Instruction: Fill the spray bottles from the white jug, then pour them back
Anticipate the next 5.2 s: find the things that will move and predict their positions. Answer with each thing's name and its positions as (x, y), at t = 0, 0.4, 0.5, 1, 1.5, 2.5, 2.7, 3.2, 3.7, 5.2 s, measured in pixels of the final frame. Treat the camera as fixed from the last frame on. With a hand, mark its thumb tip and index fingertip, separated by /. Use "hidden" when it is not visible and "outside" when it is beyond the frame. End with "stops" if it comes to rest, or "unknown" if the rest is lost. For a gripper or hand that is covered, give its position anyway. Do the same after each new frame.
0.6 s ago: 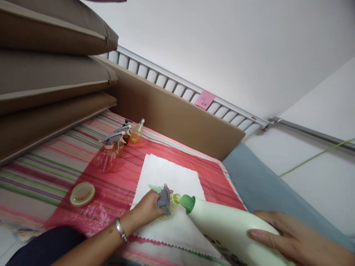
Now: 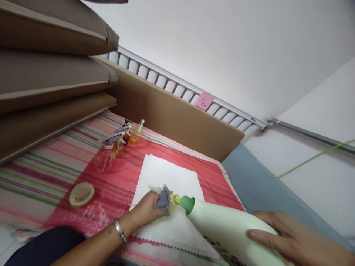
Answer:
white detergent jug with green spout: (236, 233) (236, 233) (236, 233) (236, 233) (236, 233) (235, 233) (235, 233) (228, 222) (222, 213) (245, 229)
yellow-green spray bottle: (169, 208) (170, 208) (169, 207) (169, 208) (169, 208) (169, 208) (169, 208) (168, 206) (167, 206) (160, 219)
grey spray head with green trigger: (163, 199) (163, 199) (163, 199) (163, 199) (163, 199) (163, 199) (163, 200) (161, 197) (160, 196) (169, 193)

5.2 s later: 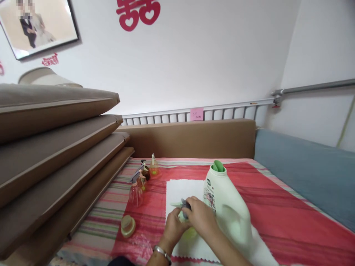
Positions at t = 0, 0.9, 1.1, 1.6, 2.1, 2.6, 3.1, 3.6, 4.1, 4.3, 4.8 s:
yellow-green spray bottle: (187, 232) (188, 221) stops
grey spray head with green trigger: (185, 205) (197, 186) (191, 193) (186, 195) (188, 197) (190, 197) (192, 198) stops
left hand: (192, 222)/(189, 211) (192, 224)/(187, 205) stops
right hand: (187, 206)/(187, 209) (201, 187)/(203, 190) (194, 194)/(195, 195) (187, 197)/(189, 200) (191, 207)/(189, 200) (188, 207)/(190, 201) (190, 206)/(191, 201) (187, 207)/(189, 204) stops

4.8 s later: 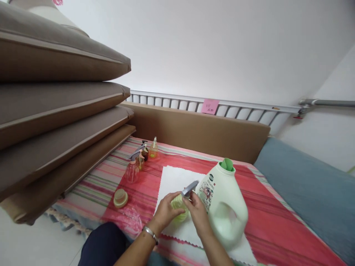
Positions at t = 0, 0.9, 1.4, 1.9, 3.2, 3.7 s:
left hand: (185, 211)/(181, 192) (185, 211)/(181, 192) (185, 212)/(181, 193) (184, 212)/(181, 193) (182, 210)/(179, 192) (179, 218)/(175, 192)
right hand: (184, 195)/(184, 190) (185, 194)/(181, 191) (179, 192)/(177, 179) (194, 190)/(185, 183) (182, 197)/(181, 191) (194, 200)/(184, 182)

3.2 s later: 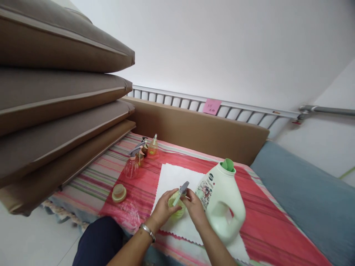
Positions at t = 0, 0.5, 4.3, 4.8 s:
yellow-green spray bottle: (176, 208) (176, 204) (258, 179) (258, 179)
grey spray head with green trigger: (183, 190) (182, 187) (264, 165) (264, 165)
pink spray bottle: (131, 168) (131, 168) hidden (143, 168)
left hand: (180, 208)/(178, 190) (177, 215)/(174, 190) unknown
right hand: (182, 195)/(180, 189) (194, 199)/(184, 180) unknown

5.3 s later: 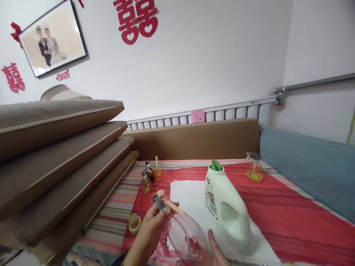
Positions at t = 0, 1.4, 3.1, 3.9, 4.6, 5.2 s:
pink spray bottle: (186, 236) (186, 244) (197, 236) (196, 224) stops
grey spray head with pink trigger: (161, 202) (152, 205) (169, 224) (190, 227) (194, 230) (195, 231)
left hand: (166, 209)/(170, 202) (158, 211)/(163, 205) (183, 221)/(177, 212) (195, 225)/(189, 211) (192, 230)/(190, 211) (192, 233)/(191, 213)
right hand: (203, 230)/(186, 246) (210, 248)/(194, 225) (211, 254)/(208, 227) unknown

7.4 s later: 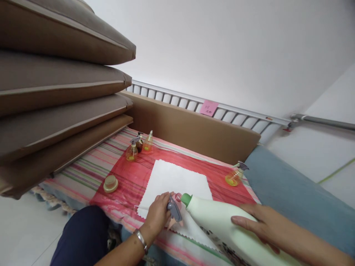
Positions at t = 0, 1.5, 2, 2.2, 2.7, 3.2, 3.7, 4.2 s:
right hand: (233, 216)/(240, 227) (231, 212)/(240, 221) (230, 210)/(239, 220) stops

